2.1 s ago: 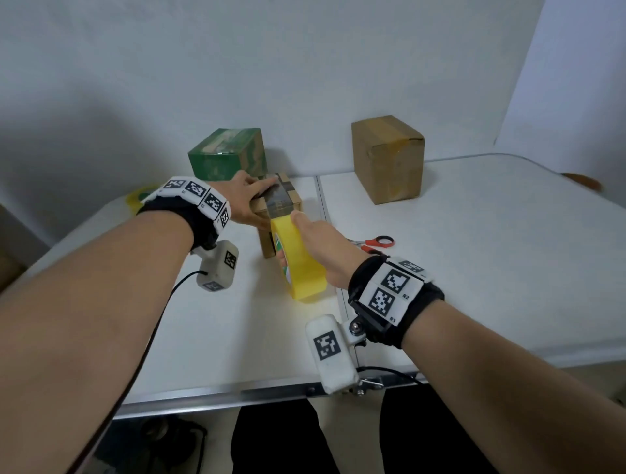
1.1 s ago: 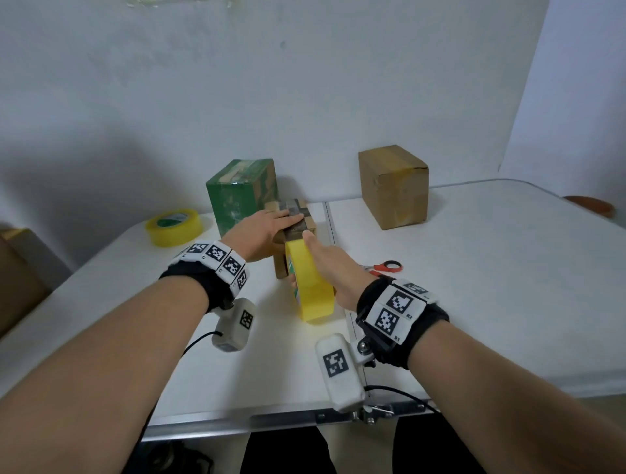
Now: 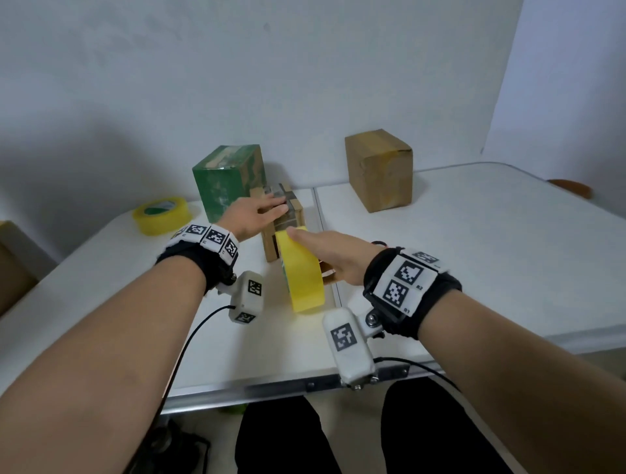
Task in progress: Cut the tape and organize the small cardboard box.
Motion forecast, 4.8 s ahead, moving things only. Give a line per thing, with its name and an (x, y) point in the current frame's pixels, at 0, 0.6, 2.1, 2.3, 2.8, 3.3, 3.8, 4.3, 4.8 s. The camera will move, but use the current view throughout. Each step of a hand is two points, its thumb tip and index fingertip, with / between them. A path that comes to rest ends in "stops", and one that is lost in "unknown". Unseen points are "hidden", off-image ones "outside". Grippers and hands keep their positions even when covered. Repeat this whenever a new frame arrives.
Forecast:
yellow tape roll: (300, 270) (297, 258) (296, 256) (276, 262) (275, 270) (272, 277) stops
red-handled scissors: (329, 272) (365, 255) (291, 198) (288, 201) (288, 201) (288, 200) (303, 183) (329, 238) (313, 237)
left hand: (286, 207)/(283, 199) (274, 219)/(283, 195) (298, 217)/(299, 228) (287, 221)/(288, 234) (290, 224)/(290, 245) (286, 230)/(285, 239) (285, 230)/(291, 248) stops
right hand: (287, 226)/(292, 249) (356, 260)/(369, 250) (291, 208)/(294, 201) (287, 210)/(295, 204) (287, 209)/(295, 202) (288, 208)/(294, 203) (295, 188)/(297, 192) (319, 245)/(329, 257) (301, 247)/(314, 250)

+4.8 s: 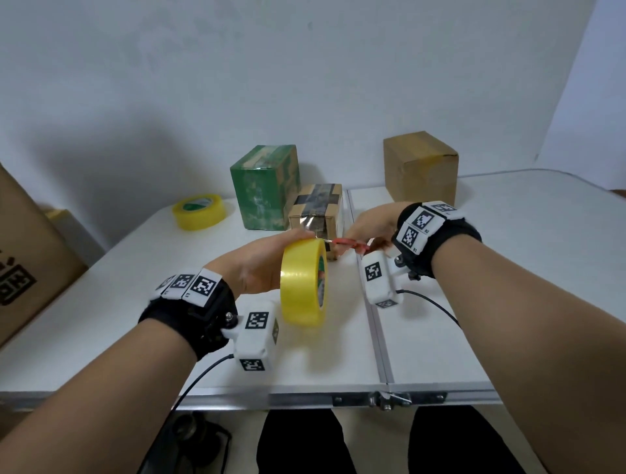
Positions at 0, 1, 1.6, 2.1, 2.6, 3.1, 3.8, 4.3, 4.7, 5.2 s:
small cardboard box with black tape: (317, 215) (317, 215) (317, 215) (317, 215) (317, 215) (318, 219) (319, 222) (319, 220) (321, 218) (325, 226)
yellow tape roll: (304, 281) (306, 285) (243, 290) (201, 253) stops
red-handled scissors: (348, 244) (349, 256) (389, 259) stops
left hand: (317, 235)/(322, 250) (315, 238)/(320, 248) (256, 278)/(264, 226) (249, 244)/(244, 253) (270, 203)/(276, 188) (329, 211)/(319, 201) (329, 222)/(322, 196) (329, 243)/(320, 197) (320, 243)/(321, 194) (315, 253)/(325, 202)
right hand: (334, 253)/(348, 258) (331, 255)/(342, 267) (386, 267)/(397, 258) (367, 212)/(363, 221) (342, 195)/(327, 196) (334, 192)/(332, 211) (337, 193)/(332, 208) (335, 192)/(332, 210) (337, 193)/(333, 211) (321, 199)/(341, 194)

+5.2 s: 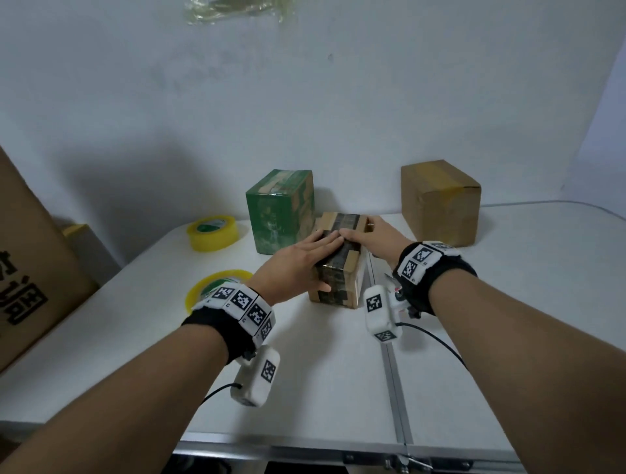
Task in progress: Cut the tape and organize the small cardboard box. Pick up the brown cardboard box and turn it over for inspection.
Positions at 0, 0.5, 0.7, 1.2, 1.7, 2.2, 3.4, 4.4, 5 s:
small cardboard box with black tape: (340, 261) (339, 247) (331, 235) (333, 234) (351, 209) (348, 216) hidden hidden hidden
large brown cardboard box with labels: (440, 202) (440, 202) (440, 202) (440, 202) (442, 201) (436, 202) (346, 188) (324, 241) (325, 266)
left hand: (328, 285)/(341, 233) (319, 239)/(320, 206) (292, 212)/(296, 204) (320, 221)/(319, 226) (350, 197)/(323, 182) (350, 187)/(341, 172) (312, 185)/(304, 157) (291, 243)/(265, 189) (315, 259)/(314, 185)
right hand: (337, 228)/(357, 222) (358, 225)/(358, 249) (362, 221)/(355, 236) (406, 233)/(392, 224) (466, 180)/(461, 163) (421, 193)/(463, 177) (383, 196)/(381, 173) (359, 222)/(351, 236) (344, 208)/(350, 175)

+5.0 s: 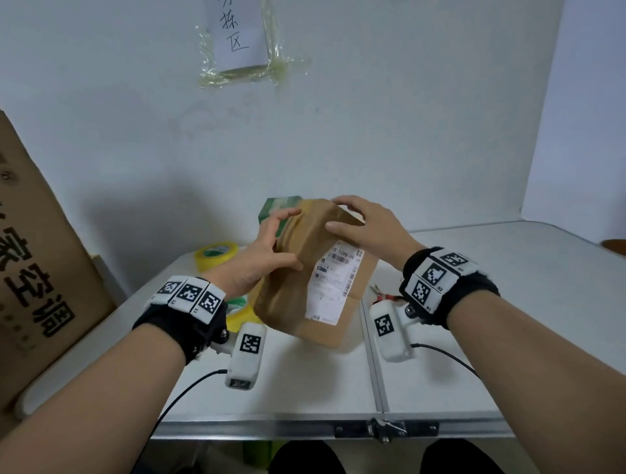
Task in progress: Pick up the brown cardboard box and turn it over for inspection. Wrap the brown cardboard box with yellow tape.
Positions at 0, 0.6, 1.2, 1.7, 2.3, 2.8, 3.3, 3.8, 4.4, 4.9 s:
yellow tape roll: (242, 313) (242, 313) (242, 313) (242, 313) (242, 313) (242, 313) (242, 313) (242, 313) (226, 305) (244, 190)
large brown cardboard box with labels: (315, 273) (321, 276) (317, 317) (315, 303) (328, 275) (311, 292) stops
left hand: (306, 264)/(303, 209) (312, 267)/(314, 219) (326, 298)/(349, 260) (304, 304)/(324, 254) (330, 275)/(321, 242) (321, 301)/(309, 264) (320, 301)/(311, 263) (320, 299)/(311, 266) (247, 316)/(238, 300) (282, 238)/(277, 221)
right hand: (327, 225)/(331, 201) (342, 207)/(332, 210) (343, 265)/(336, 256) (341, 272)/(353, 259) (354, 263)/(350, 286) (334, 266)/(346, 269) (330, 264)/(344, 267) (337, 256)/(341, 267) (351, 230)/(350, 231) (313, 163)/(297, 170)

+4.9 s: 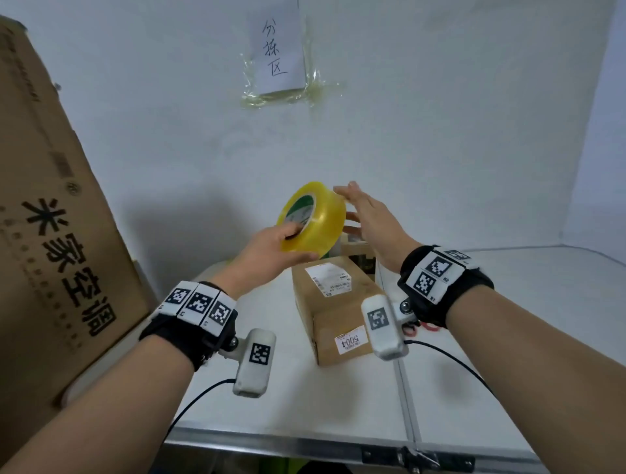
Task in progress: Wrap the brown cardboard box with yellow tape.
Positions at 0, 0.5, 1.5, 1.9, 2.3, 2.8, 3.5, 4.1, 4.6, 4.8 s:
yellow tape roll: (312, 219) (370, 225) (380, 311) (378, 306) (380, 307) (380, 307) (387, 309) (395, 312) (398, 312) (394, 334)
large brown cardboard box with labels: (338, 310) (338, 310) (311, 312) (309, 309) (311, 308) (312, 308) (320, 308) stops
left hand: (316, 255)/(311, 238) (376, 251)/(369, 231) (346, 297)/(333, 280) (343, 295)/(341, 286) (340, 283)/(343, 285) (326, 265)/(332, 269) (386, 272)/(381, 270) (387, 268)/(384, 269) (365, 259)/(362, 262) (344, 237)/(340, 241)
right hand: (350, 184)/(333, 190) (396, 196)/(389, 201) (381, 266)/(375, 275) (382, 263)/(379, 276) (384, 263)/(381, 275) (385, 263)/(382, 276) (393, 268)/(383, 278) (392, 278)/(397, 306) (388, 265)/(389, 280) (366, 274)/(374, 289)

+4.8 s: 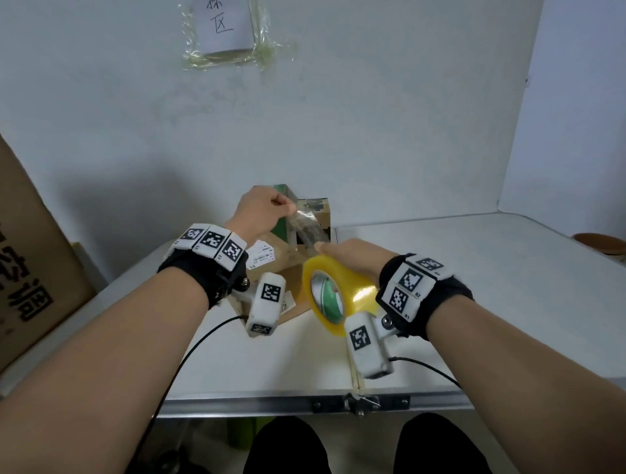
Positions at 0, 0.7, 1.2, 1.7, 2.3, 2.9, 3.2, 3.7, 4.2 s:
yellow tape roll: (339, 294) (325, 297) (325, 299) (324, 301) (321, 305) (319, 305) (317, 304) (293, 189) (273, 173)
large brown cardboard box with labels: (272, 276) (272, 276) (266, 280) (269, 280) (266, 278) (261, 279) (262, 277) (267, 241) (248, 233)
left hand: (295, 205)/(291, 210) (265, 226)/(262, 230) (266, 234)/(265, 238) (259, 241)/(256, 229) (277, 247)/(279, 238) (285, 281)/(295, 251) (286, 282)/(292, 250) (274, 208)/(275, 209) (269, 233)/(250, 189)
right hand: (316, 240)/(326, 255) (305, 257)/(311, 268) (303, 258)/(311, 263) (308, 262)/(311, 271) (305, 262)/(319, 262) (301, 256)/(318, 264) (298, 255)/(319, 275) (288, 141)/(295, 165) (270, 119)/(287, 148)

